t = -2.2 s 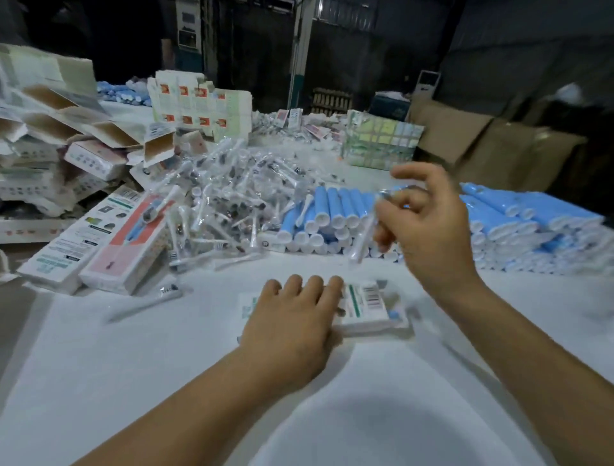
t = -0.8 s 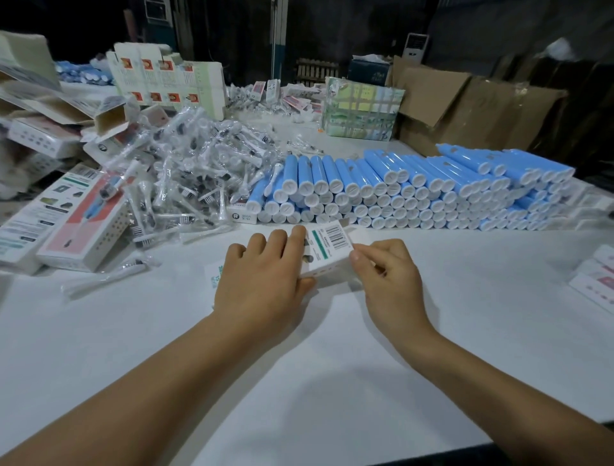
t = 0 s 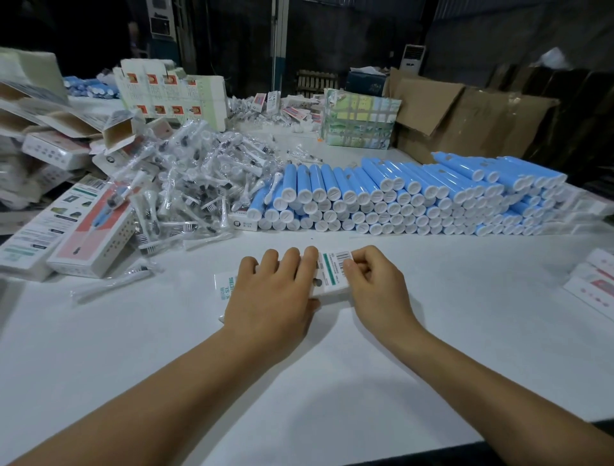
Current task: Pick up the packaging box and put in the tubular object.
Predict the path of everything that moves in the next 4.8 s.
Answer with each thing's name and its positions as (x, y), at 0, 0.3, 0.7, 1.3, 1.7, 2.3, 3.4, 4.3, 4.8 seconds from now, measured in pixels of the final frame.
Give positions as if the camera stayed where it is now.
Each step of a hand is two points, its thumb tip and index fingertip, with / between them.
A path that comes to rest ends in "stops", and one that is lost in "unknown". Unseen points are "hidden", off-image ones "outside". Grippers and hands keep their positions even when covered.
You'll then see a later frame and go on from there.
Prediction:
white and pink toothbrush box: (286, 283) (288, 284) (289, 271) (297, 277) (298, 277) (298, 281) (291, 284) (298, 202) (295, 256)
left hand: (309, 306)/(299, 254) (307, 307)/(299, 254) (309, 294)/(294, 244) (321, 301)/(302, 251) (314, 305)/(300, 250) (314, 307)/(304, 251) (315, 303)/(303, 249) (308, 226)/(299, 199) unknown
right hand: (346, 259)/(345, 266) (345, 259)/(343, 265) (368, 239)/(381, 220) (343, 256)/(340, 237) (354, 249)/(336, 238) (363, 257)/(348, 240) (354, 258)/(348, 232) (336, 264)/(340, 227) (302, 293)/(301, 250)

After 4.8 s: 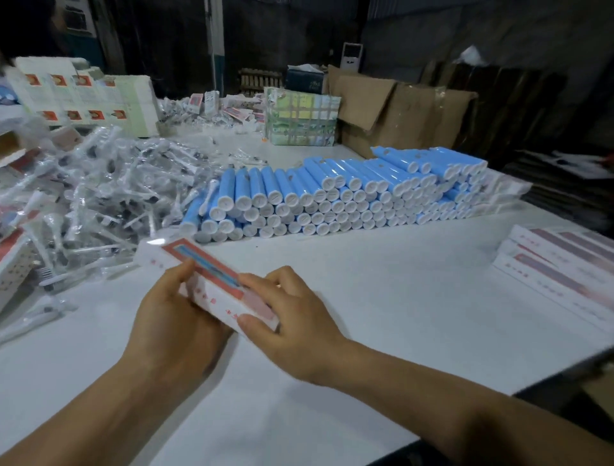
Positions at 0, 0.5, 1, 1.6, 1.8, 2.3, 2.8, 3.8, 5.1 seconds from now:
white and pink toothbrush box: (211, 281) (372, 213) (590, 263) (589, 262) (589, 262) hidden hidden hidden hidden
white and pink toothbrush box: hidden hidden hidden hidden hidden outside outside (81, 348) (203, 321)
right hand: (237, 314)/(234, 265) (358, 249)/(350, 212) (598, 278)/(595, 260) (480, 217)/(466, 212) (336, 242)/(325, 242) (280, 298)/(267, 305) unknown

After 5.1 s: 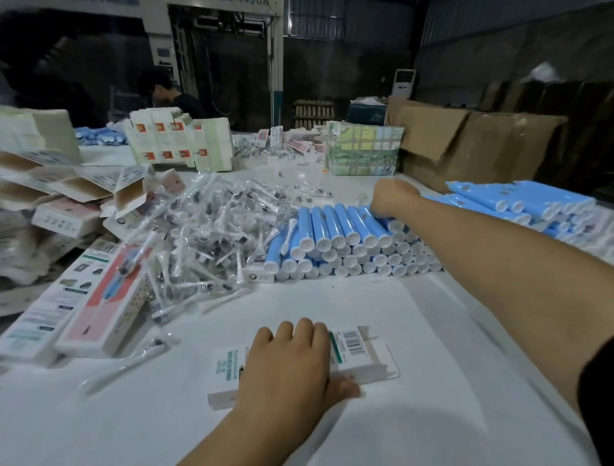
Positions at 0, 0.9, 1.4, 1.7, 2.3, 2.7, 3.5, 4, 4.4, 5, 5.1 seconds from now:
white and pink toothbrush box: (293, 367) (269, 348) (271, 347) (273, 346) (276, 345) (268, 337) (277, 345) (278, 352) (290, 347) stops
wrapped white brush head: (125, 365) (125, 365) (219, 338) (268, 323) (353, 299) hidden hidden hidden hidden hidden hidden
left hand: (364, 384)/(321, 336) (336, 344)/(288, 312) unknown
right hand: (380, 205)/(382, 203) (384, 282)/(368, 283) (87, 378)/(75, 375) (90, 344)/(60, 338) (363, 287)/(371, 287) (385, 287)/(367, 286) (335, 310)/(349, 271) (337, 307)/(333, 314) (346, 298)/(328, 298) (354, 300)/(325, 301) (353, 304)/(333, 291)

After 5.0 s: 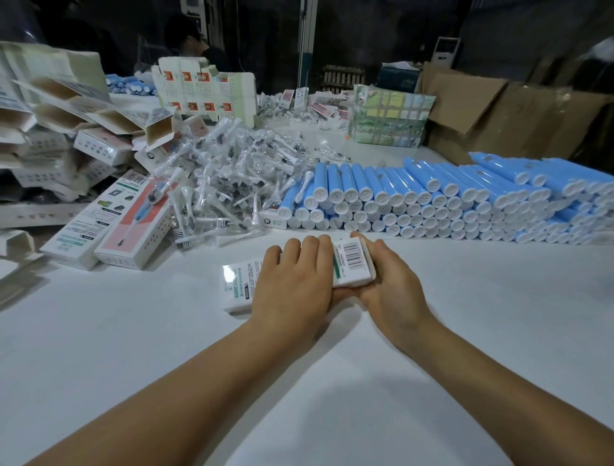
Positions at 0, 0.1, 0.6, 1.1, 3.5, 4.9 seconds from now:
white and pink toothbrush box: (297, 274) (296, 274) (302, 280) (292, 278) outside hidden
left hand: (348, 285)/(310, 246) (346, 283)/(311, 243) (354, 291)/(318, 245) (354, 279)/(312, 237) (352, 297)/(360, 296) (173, 230)/(138, 180)
right hand: (359, 241)/(333, 239) (358, 246)/(341, 235) (370, 254)/(356, 234) (356, 255)/(349, 234) outside (358, 290)/(345, 291)

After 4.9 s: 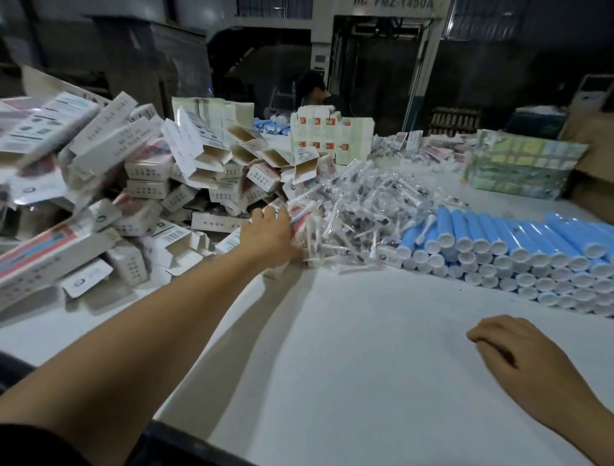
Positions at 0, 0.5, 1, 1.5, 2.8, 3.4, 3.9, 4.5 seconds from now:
white and pink toothbrush box: (283, 231) (331, 259) (439, 323) (444, 340) (456, 330) (440, 328) (436, 328) (432, 329)
blue tubular toothbrush handle: hidden hidden hidden hidden (597, 324) (528, 342) hidden hidden
wrapped white brush head: hidden (330, 280) (330, 280) (330, 280) (330, 280) (330, 280) (328, 293) (424, 221)
right hand: (483, 351)/(466, 348) (484, 353)/(470, 351) (485, 345)/(467, 334) outside/(598, 254) (596, 317)/outside (596, 319)/(570, 307) (330, 284)/(308, 285) (430, 199)/(441, 191)

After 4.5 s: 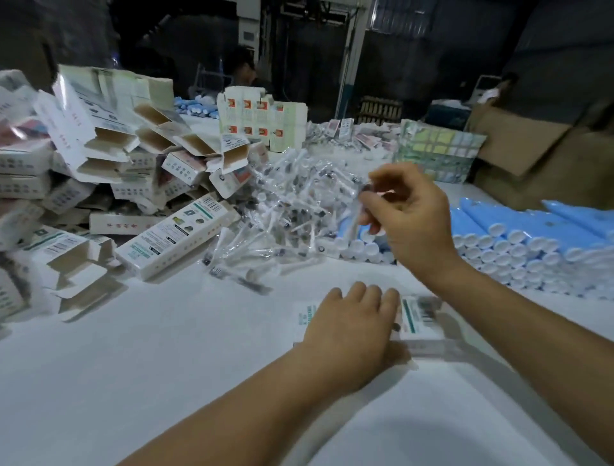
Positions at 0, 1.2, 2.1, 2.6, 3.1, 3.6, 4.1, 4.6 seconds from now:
white and pink toothbrush box: (369, 325) (363, 308) (358, 315) (358, 321) (371, 311) (370, 324) stops
left hand: (410, 341)/(389, 280) (410, 332)/(383, 267) (403, 339)/(373, 283) (398, 346)/(370, 290) (421, 330)/(378, 271) (422, 344)/(387, 287) (414, 334)/(386, 278) (414, 343)/(387, 286)
right hand: (362, 191)/(372, 184) (465, 277)/(439, 265) (423, 300)/(434, 269) (430, 306)/(424, 301) (453, 284)/(416, 284) (432, 305)/(433, 276) (449, 300)/(433, 277) (442, 306)/(435, 279)

